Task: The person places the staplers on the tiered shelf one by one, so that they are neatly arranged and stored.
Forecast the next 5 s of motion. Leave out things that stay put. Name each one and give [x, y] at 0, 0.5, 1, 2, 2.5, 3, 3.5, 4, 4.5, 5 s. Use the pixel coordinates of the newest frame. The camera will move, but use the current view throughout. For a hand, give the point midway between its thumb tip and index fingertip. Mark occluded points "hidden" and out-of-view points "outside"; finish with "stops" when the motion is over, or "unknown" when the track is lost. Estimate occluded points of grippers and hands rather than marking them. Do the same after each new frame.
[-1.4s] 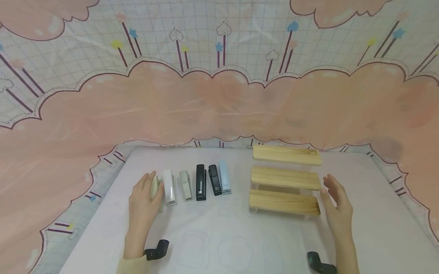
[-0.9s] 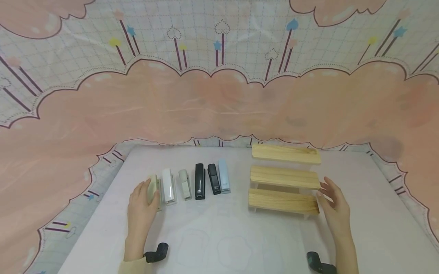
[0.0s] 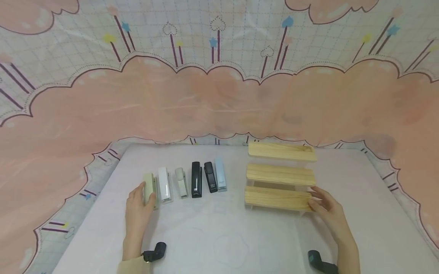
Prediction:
pale green stapler: [150, 190] [150, 189] [150, 188] [148, 187] [146, 185] [145, 179] [150, 169] [163, 160] [183, 152] [206, 146]
left hand: [144, 188] [144, 187] [144, 186] [141, 186] [138, 184] [137, 178] [141, 169] [155, 160] [175, 152] [199, 146]

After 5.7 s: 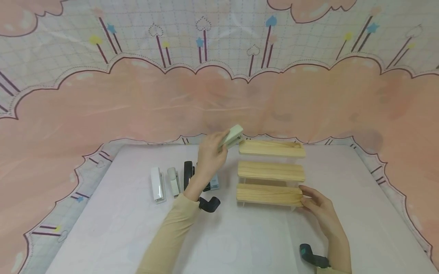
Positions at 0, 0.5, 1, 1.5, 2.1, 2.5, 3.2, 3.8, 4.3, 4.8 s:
pale green stapler: [230, 139] [250, 137] [269, 137] [286, 138] [298, 141] [301, 144] [300, 144] [295, 144] stops
left hand: [222, 138] [242, 135] [261, 135] [279, 134] [292, 137] [294, 139] [293, 139] [285, 134] [274, 134] [255, 137]

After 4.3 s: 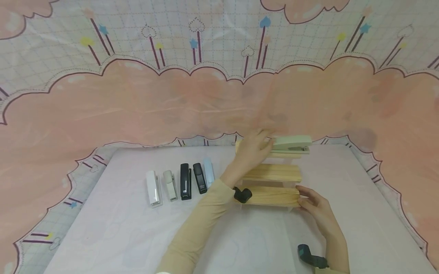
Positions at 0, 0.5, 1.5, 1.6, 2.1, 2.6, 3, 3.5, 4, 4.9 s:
left hand: [270, 135] [251, 138] [209, 153] [205, 155] [187, 161] [167, 166] [153, 170] [144, 176] [146, 180] [147, 182]

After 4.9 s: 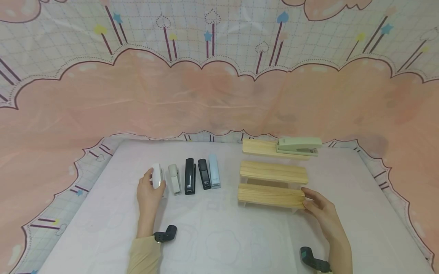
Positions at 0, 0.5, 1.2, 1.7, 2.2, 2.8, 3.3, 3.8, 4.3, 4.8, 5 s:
white stapler: [158, 177] [157, 177] [154, 177] [154, 169] [163, 158] [183, 149] [201, 143] [220, 138] [236, 136] [249, 138] [254, 139]
left hand: [153, 175] [151, 176] [148, 174] [149, 167] [157, 157] [177, 148] [195, 142] [213, 137] [228, 134] [242, 135] [246, 135]

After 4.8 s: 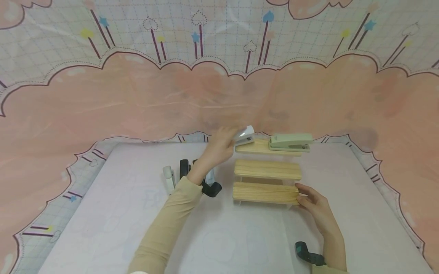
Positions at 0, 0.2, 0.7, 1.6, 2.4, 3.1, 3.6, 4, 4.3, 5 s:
white stapler: [241, 137] [245, 137] [251, 139] [253, 140] [249, 140] stops
left hand: [234, 134] [238, 134] [245, 135] [249, 135] [240, 132] [221, 137] [200, 147] [183, 153] [172, 160] [161, 173]

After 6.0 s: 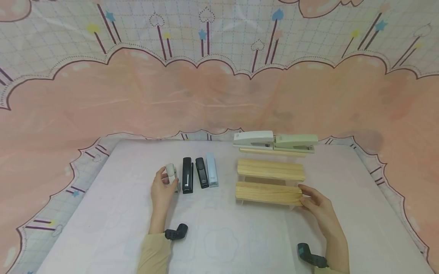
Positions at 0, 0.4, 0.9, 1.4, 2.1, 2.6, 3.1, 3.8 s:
small light gray stapler: [172, 176] [172, 175] [172, 175] [168, 174] [168, 169] [180, 164] [202, 164] [227, 165]
left hand: [166, 173] [165, 172] [165, 174] [161, 173] [160, 167] [173, 163] [194, 162] [219, 161]

